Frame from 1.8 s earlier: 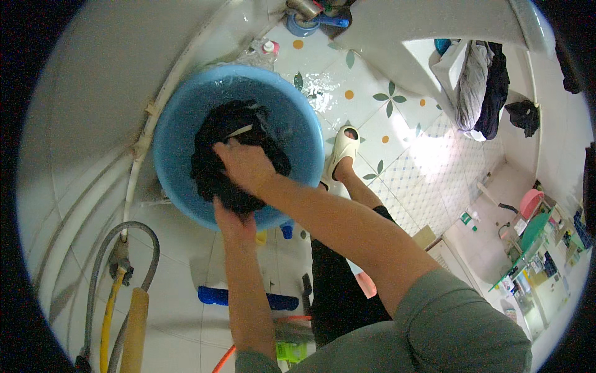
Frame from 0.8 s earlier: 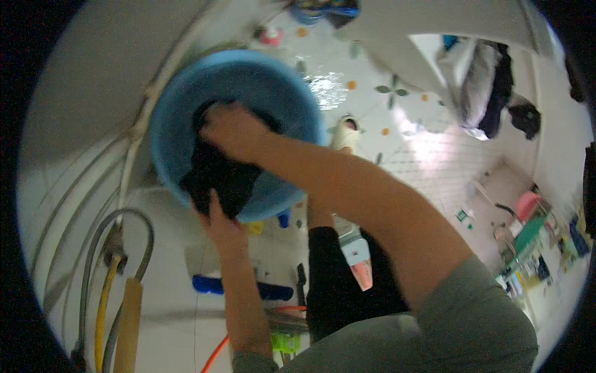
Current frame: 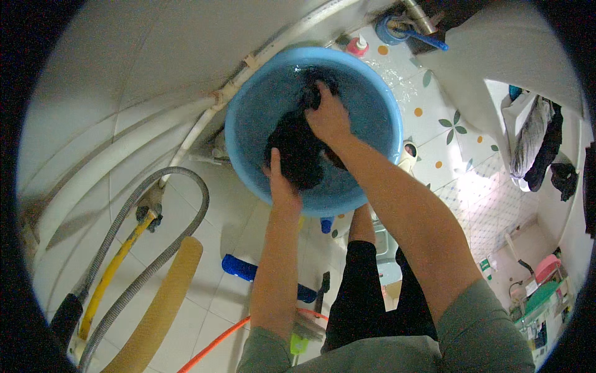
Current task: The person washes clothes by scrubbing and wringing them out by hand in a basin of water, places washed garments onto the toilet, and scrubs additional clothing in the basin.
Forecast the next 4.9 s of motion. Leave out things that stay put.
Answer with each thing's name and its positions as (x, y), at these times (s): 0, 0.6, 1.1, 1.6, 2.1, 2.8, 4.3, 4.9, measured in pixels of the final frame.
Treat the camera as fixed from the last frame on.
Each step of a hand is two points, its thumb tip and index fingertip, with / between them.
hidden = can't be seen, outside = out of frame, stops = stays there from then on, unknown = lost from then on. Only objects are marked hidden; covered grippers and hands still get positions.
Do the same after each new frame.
black shorts with white stripes: (300, 145) (308, 147) (316, 120) (306, 141) (297, 145) (298, 147) (316, 163) (318, 129)
left hand: (274, 147)/(283, 142) (294, 169)/(282, 160) (281, 151)/(290, 144) (277, 142)/(296, 136) (272, 197)/(255, 172) (251, 142)/(277, 128) (300, 163)/(295, 153) (313, 183)/(291, 156)
right hand: (298, 121)/(308, 98) (304, 113)/(308, 97) (296, 131)/(301, 118) (293, 153)/(301, 136) (333, 137)/(339, 109) (278, 183)/(288, 175) (311, 125)/(313, 117) (322, 139)/(307, 118)

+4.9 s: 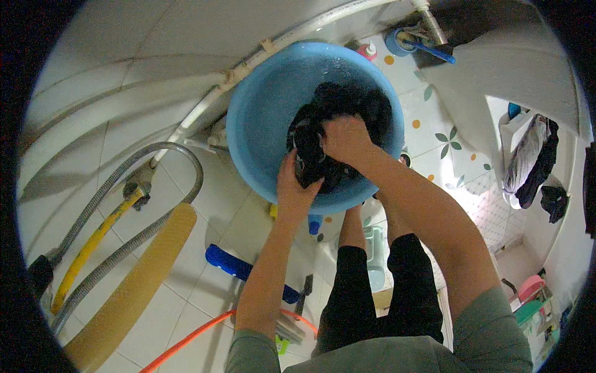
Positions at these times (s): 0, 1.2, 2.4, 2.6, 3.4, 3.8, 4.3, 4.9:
black shorts with white stripes: (326, 121) (345, 122) (322, 129) (314, 129) (325, 157) (336, 151) (340, 161) (307, 118)
left hand: (314, 176)/(295, 145) (304, 154)/(294, 135) (298, 142)/(284, 118) (294, 136)/(279, 112) (222, 228)/(220, 206) (306, 223)/(276, 188) (245, 283)/(232, 264) (290, 162)/(279, 148)
right hand: (329, 131)/(316, 109) (386, 148)/(386, 131) (335, 135)/(321, 115) (327, 132)/(321, 117) (416, 163)/(398, 139) (397, 200)/(389, 152) (401, 232)/(395, 202) (344, 141)/(327, 109)

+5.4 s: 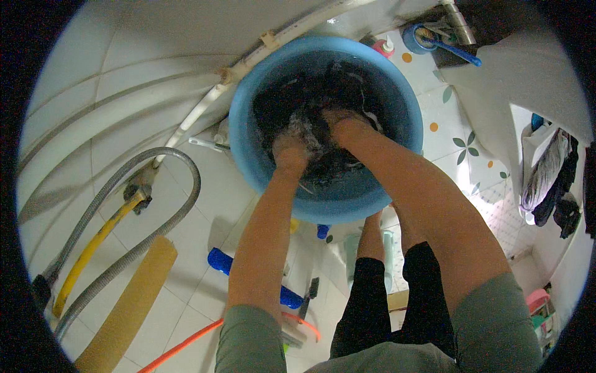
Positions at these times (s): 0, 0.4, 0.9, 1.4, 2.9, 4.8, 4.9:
black shorts with white stripes: (315, 112) (311, 118) (321, 174) (315, 185) (325, 127) (323, 173) (326, 175)
left hand: (302, 142)/(295, 133) (277, 185)/(271, 175) (334, 272)/(312, 251) (303, 247)/(286, 227) (309, 236)/(303, 217) (220, 199)/(243, 176) (222, 172)/(245, 154)
right hand: (327, 122)/(324, 114) (354, 159)/(352, 144) (309, 284)/(324, 219) (274, 370)/(249, 340) (310, 165)/(303, 135) (320, 224)/(319, 214) (350, 218)/(351, 220)

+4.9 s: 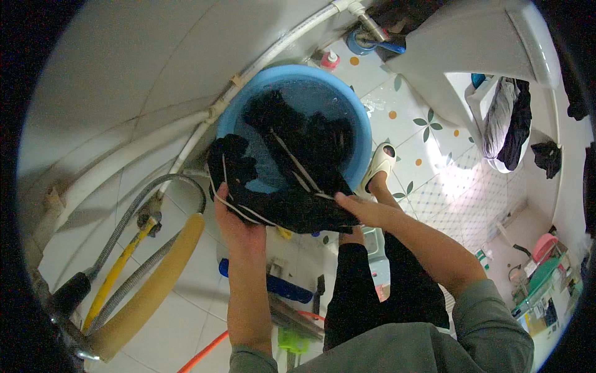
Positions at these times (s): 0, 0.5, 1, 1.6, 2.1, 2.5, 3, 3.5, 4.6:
black shorts with white stripes: (298, 173) (300, 171) (293, 140) (297, 152) (247, 247) (295, 148) (320, 156) (518, 353) (515, 248)
left hand: (222, 183)/(236, 168) (227, 188)/(237, 174) (265, 167)/(268, 162) (309, 224)/(308, 211) (337, 259)/(334, 246) (335, 262)/(332, 252) (332, 268)/(329, 256) (323, 267)/(319, 255) (323, 272)/(316, 260)
right hand: (327, 203)/(330, 208) (368, 191)/(362, 178) (312, 155)/(304, 138) (330, 146)/(324, 131) (286, 255)/(239, 215) (331, 146)/(320, 114) (384, 145)/(371, 109) unknown

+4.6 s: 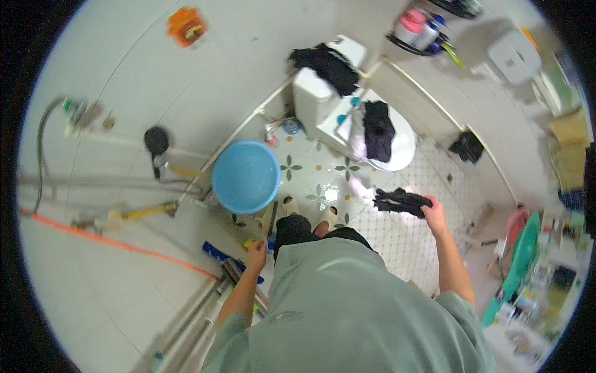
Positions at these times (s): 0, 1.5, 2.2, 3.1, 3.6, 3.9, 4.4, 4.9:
black shorts with white stripes: (402, 202) (461, 215) (422, 180) (406, 163) (332, 129) (303, 116) (289, 114) (300, 124)
left hand: (264, 242)/(261, 239) (396, 204)/(412, 183) (415, 160)/(425, 170) (394, 161)/(403, 174) (343, 141)/(351, 140) (306, 125)/(315, 123) (290, 115)/(317, 110) (315, 118)/(325, 120)
right hand: (423, 205)/(422, 195) (528, 213)/(522, 165) (431, 205)/(440, 190) (394, 183)/(412, 176) (342, 150)/(352, 136) (328, 116)/(331, 105) (321, 134)/(315, 107) (326, 156)/(327, 127)

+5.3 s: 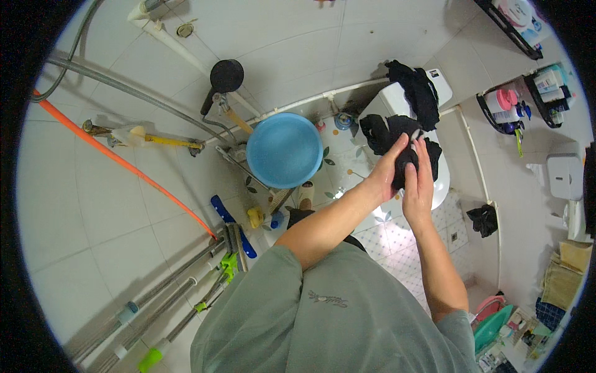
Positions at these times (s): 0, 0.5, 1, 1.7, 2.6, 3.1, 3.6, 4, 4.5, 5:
black shorts with white stripes: (391, 138) (367, 132) (343, 145) (312, 129) (316, 118) (305, 134) (305, 127) (297, 123) (319, 149) (317, 152)
left hand: (407, 137)/(420, 145) (365, 138)/(375, 145) (349, 155)/(353, 155) (322, 131)/(307, 122) (302, 131)/(332, 129) (317, 128)/(316, 122) (311, 116)/(315, 117) (300, 117)/(315, 117) (330, 136)/(330, 138) (313, 136)/(311, 136)
right hand: (413, 167)/(419, 144) (412, 132)/(391, 124) (345, 99)/(343, 100) (291, 93)/(300, 87) (323, 57)/(309, 60) (274, 110)/(277, 104) (272, 109)/(277, 106) (271, 98)/(277, 97) (281, 126)/(284, 119) (281, 131)/(283, 125)

